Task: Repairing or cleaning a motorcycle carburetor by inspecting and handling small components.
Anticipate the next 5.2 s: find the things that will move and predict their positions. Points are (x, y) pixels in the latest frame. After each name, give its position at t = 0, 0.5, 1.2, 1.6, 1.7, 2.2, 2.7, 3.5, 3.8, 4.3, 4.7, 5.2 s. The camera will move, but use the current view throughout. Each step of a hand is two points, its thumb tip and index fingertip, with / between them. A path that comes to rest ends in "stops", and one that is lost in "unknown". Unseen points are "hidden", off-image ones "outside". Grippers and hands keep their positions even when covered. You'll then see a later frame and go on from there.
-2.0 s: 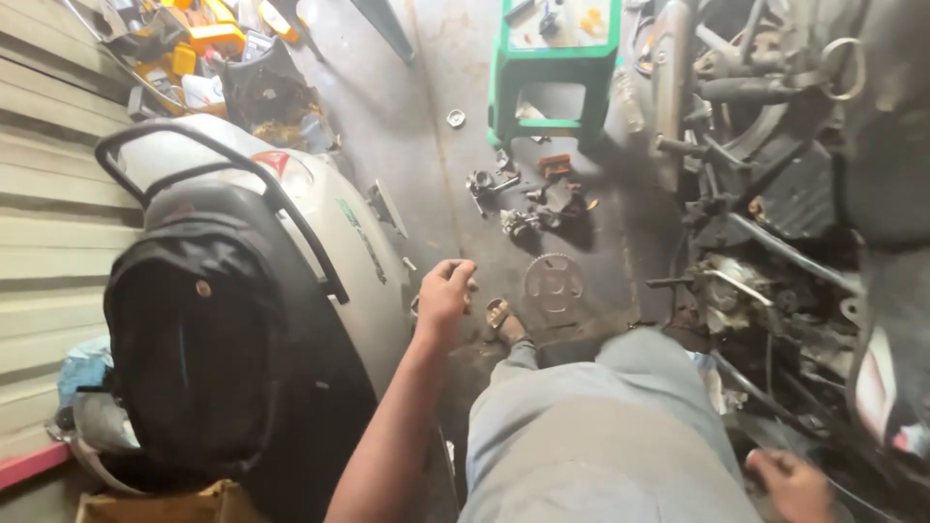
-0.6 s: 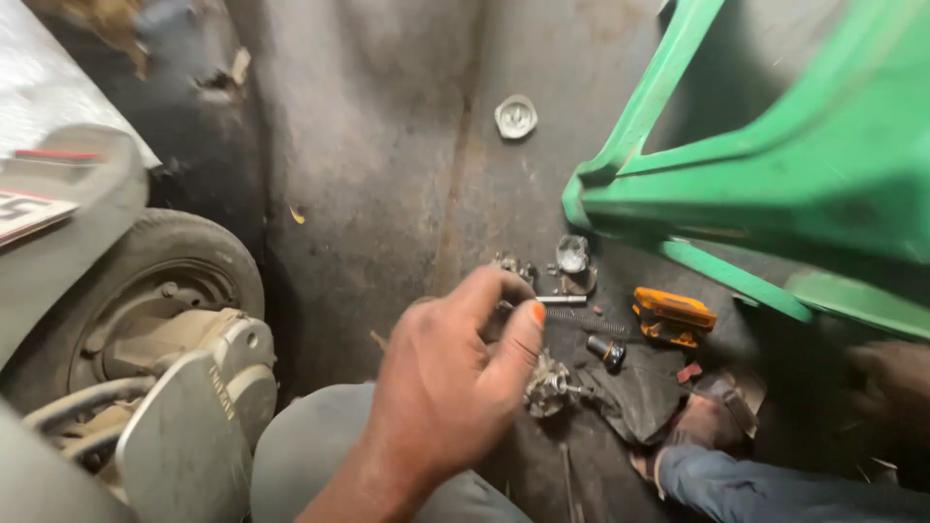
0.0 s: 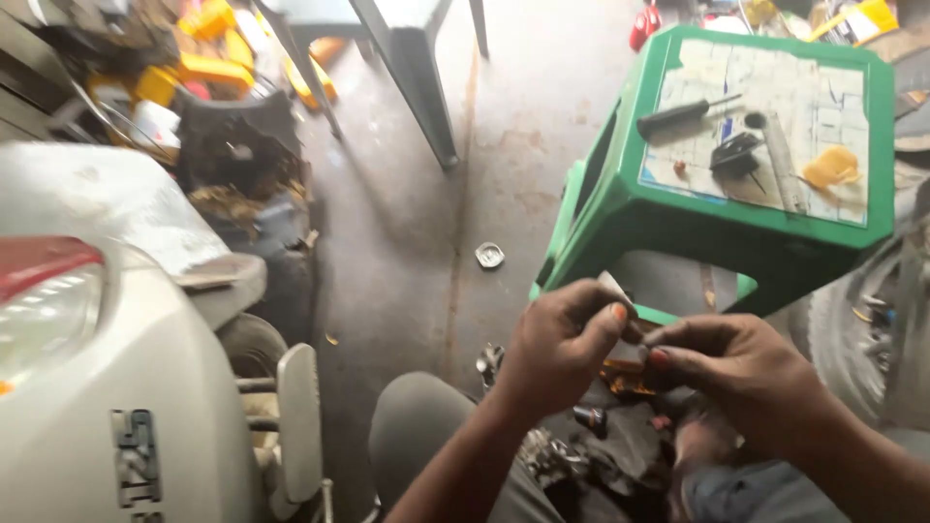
thin metal carburetor needle: (641, 346) (632, 359) (632, 357) (627, 357) (629, 357) (631, 362) hidden hidden hidden hidden hidden hidden
left hand: (618, 312)/(627, 318) (630, 350)/(631, 349) (622, 343)/(624, 348) (628, 356)/(624, 362) (629, 357)/(626, 364) (626, 358)/(624, 363) (630, 373)/(629, 376) (629, 372)/(622, 371) (631, 374)/(620, 376) (631, 376)/(626, 381) (624, 373)/(624, 382) (629, 379)/(617, 381)
right hand: (660, 351)/(642, 354) (649, 356)/(643, 362) (645, 376)/(637, 366) (644, 368)/(635, 366) (645, 367)/(635, 366) (644, 373)/(636, 370) (646, 390)/(648, 385) (654, 390)/(652, 379) (652, 393)/(649, 381) (643, 390)/(639, 377) (641, 387)/(638, 371) (646, 395)/(640, 379)

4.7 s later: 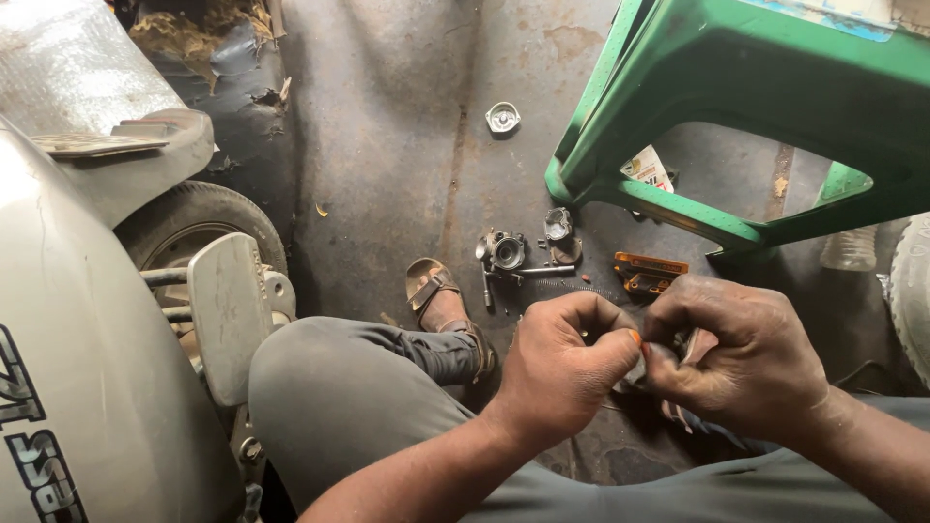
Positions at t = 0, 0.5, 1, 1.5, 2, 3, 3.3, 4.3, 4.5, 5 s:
left hand: (632, 340)/(630, 349) (637, 351)/(620, 349) (629, 337)/(628, 341) (630, 324)/(630, 333) (633, 343)/(617, 344) (625, 330)/(612, 328) (624, 335)/(608, 334) (638, 335)/(632, 340) (636, 324)/(632, 331) (629, 316)/(628, 319)
right hand: (651, 354)/(651, 333) (656, 362)/(652, 340) (646, 350)/(647, 330) (653, 342)/(654, 330) (652, 342)/(644, 335) (649, 331)/(639, 327) (649, 332)/(638, 327) (642, 335)/(640, 331) (649, 330)/(640, 325) (658, 314)/(643, 316)

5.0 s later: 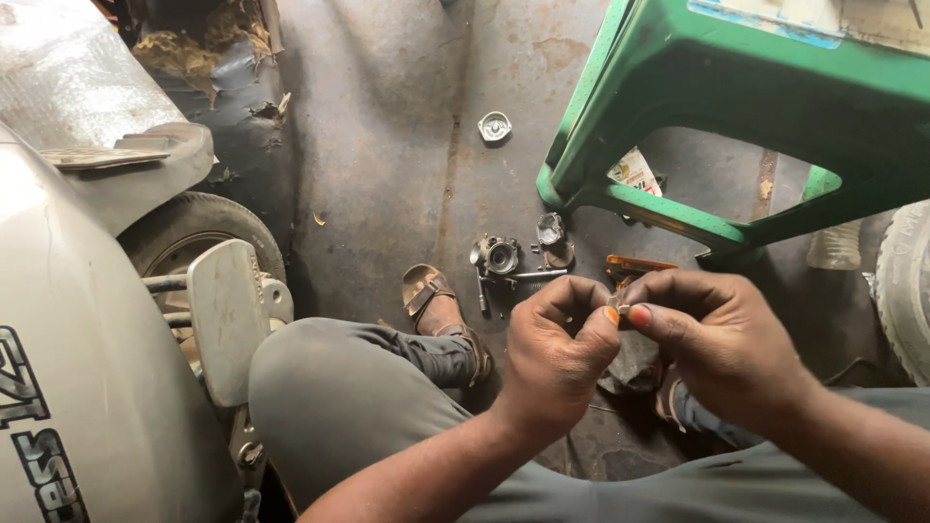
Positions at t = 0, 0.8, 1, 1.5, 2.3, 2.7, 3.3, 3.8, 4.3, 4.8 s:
left hand: (615, 311)/(615, 314) (621, 311)/(618, 312) (618, 310)/(616, 311) (622, 324)/(616, 328) (613, 325)/(610, 321) (611, 343)/(605, 336) (626, 361)/(604, 352) (626, 326)/(613, 322) (601, 303)/(586, 305) (607, 303)/(613, 306)
right hand: (644, 309)/(631, 312) (647, 306)/(626, 305) (647, 303)/(625, 301) (662, 297)/(639, 296) (634, 325)/(626, 318) (646, 338)/(643, 312) (625, 354)/(620, 284) (634, 315)/(624, 261) (626, 314)/(605, 267) (653, 306)/(636, 296)

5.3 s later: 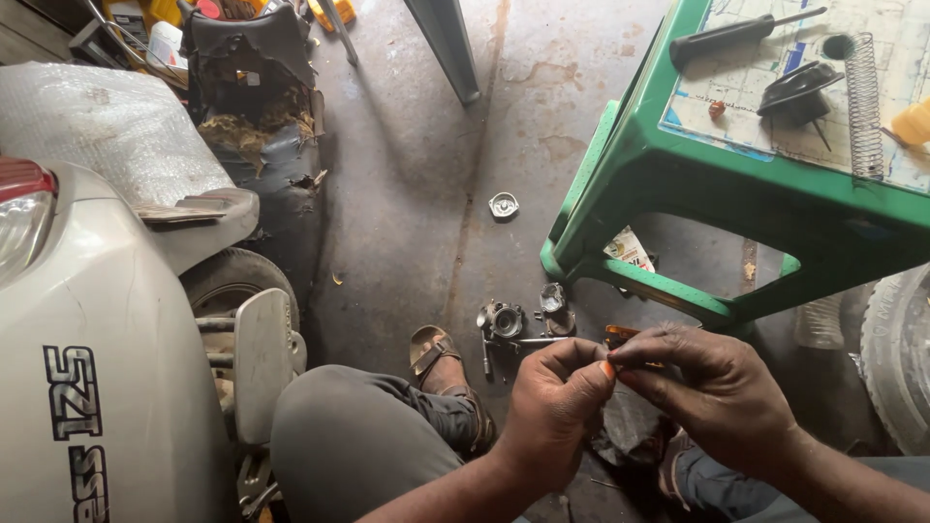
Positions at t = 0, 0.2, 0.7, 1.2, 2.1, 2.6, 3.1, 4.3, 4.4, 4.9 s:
left hand: (605, 366)/(614, 366) (604, 363)/(614, 362) (612, 365)/(618, 365) (607, 364)/(611, 362) (609, 363)/(615, 360) (619, 373)/(618, 370) (614, 377)/(609, 379) stops
right hand: (631, 385)/(617, 365) (635, 379)/(619, 362) (639, 372)/(621, 355) (627, 377)/(626, 355) (628, 373)/(631, 353) (637, 378)/(643, 362) (632, 385)/(638, 369) (633, 386)/(623, 362) (630, 387)/(625, 365) (636, 389)/(636, 367)

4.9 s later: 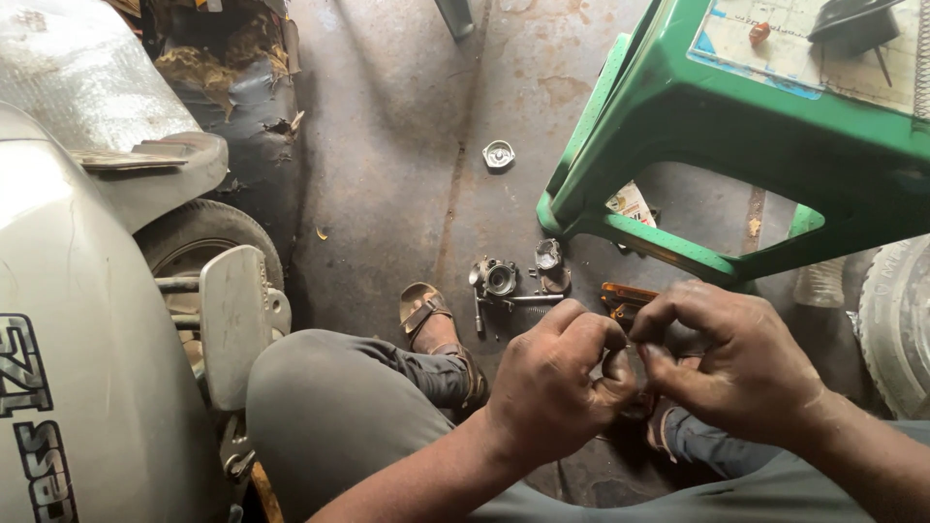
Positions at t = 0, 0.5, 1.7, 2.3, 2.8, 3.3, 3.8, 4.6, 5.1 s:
left hand: (628, 356)/(615, 346) (621, 358)/(613, 341) (621, 367)/(609, 358) (624, 367)/(615, 357) (629, 364)/(622, 362) (623, 357)/(615, 349) (628, 356)/(625, 356) (586, 320)/(591, 317) (578, 305)/(587, 302)
right hand: (646, 361)/(647, 338) (643, 356)/(642, 346) (632, 368)/(631, 361) (634, 373)/(632, 371) (645, 355)/(637, 355) (642, 352)/(637, 355) (636, 355)/(631, 355) (674, 294)/(656, 282) (597, 353)/(600, 323)

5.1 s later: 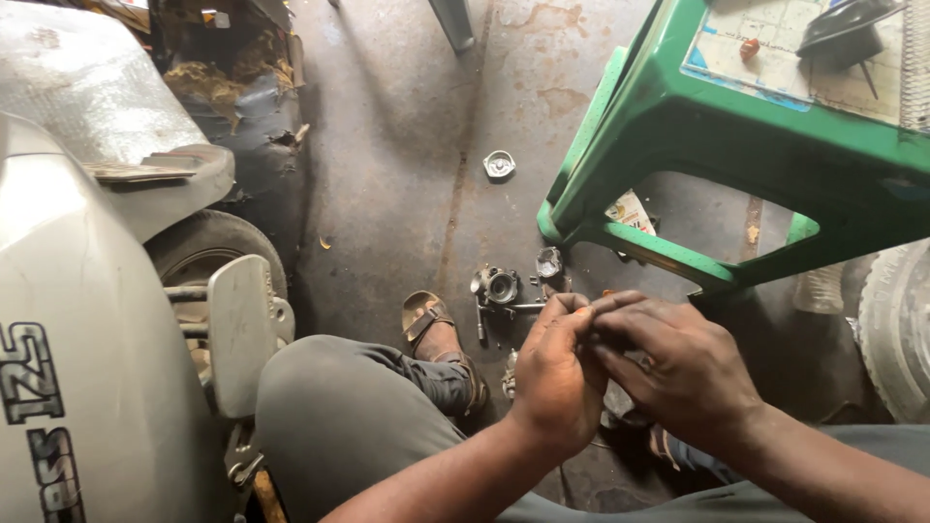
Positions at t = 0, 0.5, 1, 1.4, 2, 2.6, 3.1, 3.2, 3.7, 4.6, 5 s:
thin metal carburetor needle: hidden hidden (639, 334) (636, 336) (633, 334) (626, 330) (618, 325) (616, 323) stops
left hand: (581, 308)/(590, 305) (575, 307)/(587, 310) (605, 330)/(613, 330) (610, 333)/(620, 333) (611, 335)/(624, 335) (609, 334)/(619, 332) (604, 328)/(613, 324) (603, 327)/(610, 323) (599, 327)/(609, 325) (591, 325)/(596, 317) (598, 327)/(600, 311)
right hand: (600, 355)/(603, 325) (638, 350)/(623, 316) (667, 343)/(664, 330) (661, 352)/(663, 336) (655, 352)/(659, 332) (645, 347)/(649, 327) (636, 342)/(639, 325) (635, 341)/(637, 324) (631, 341)/(635, 320) stops

